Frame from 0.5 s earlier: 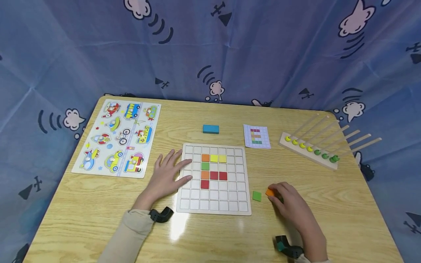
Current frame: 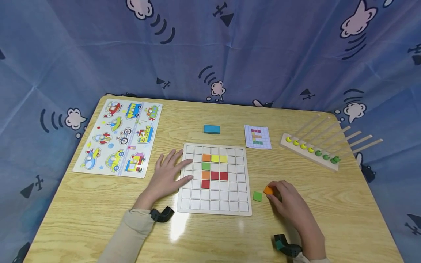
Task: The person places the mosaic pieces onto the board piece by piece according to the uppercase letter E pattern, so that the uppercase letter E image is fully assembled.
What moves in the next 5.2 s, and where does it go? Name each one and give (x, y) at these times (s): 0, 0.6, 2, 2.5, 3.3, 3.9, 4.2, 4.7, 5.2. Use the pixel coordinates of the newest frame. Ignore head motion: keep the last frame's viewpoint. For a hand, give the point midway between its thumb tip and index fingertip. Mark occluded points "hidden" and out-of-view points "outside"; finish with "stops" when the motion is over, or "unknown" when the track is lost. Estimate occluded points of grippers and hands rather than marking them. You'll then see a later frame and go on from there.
orange square mosaic tile: (268, 191) (228, 190) (205, 195) stops
green square mosaic tile: (258, 197) (258, 197) (258, 197) (257, 196) (257, 195) (246, 190) (227, 194) (216, 194) (215, 194)
right hand: (275, 190) (236, 193) (211, 196) (239, 191) (264, 196) (253, 191) (235, 195) (225, 197) (223, 196)

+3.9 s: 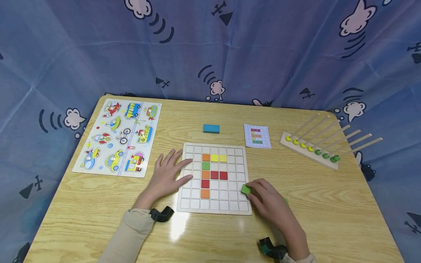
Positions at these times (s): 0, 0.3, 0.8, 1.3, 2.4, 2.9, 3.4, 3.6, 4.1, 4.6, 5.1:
green square mosaic tile: (245, 189) (226, 194) (216, 194) stops
green square mosaic tile: (286, 202) (286, 202) (286, 202) (286, 202) hidden (283, 203) (282, 201) (279, 197) (247, 190) (228, 193) hidden
right hand: (253, 190) (234, 195) (224, 196) (223, 196) (265, 194) (287, 203) (290, 201) (286, 198) (255, 193) (236, 195) unknown

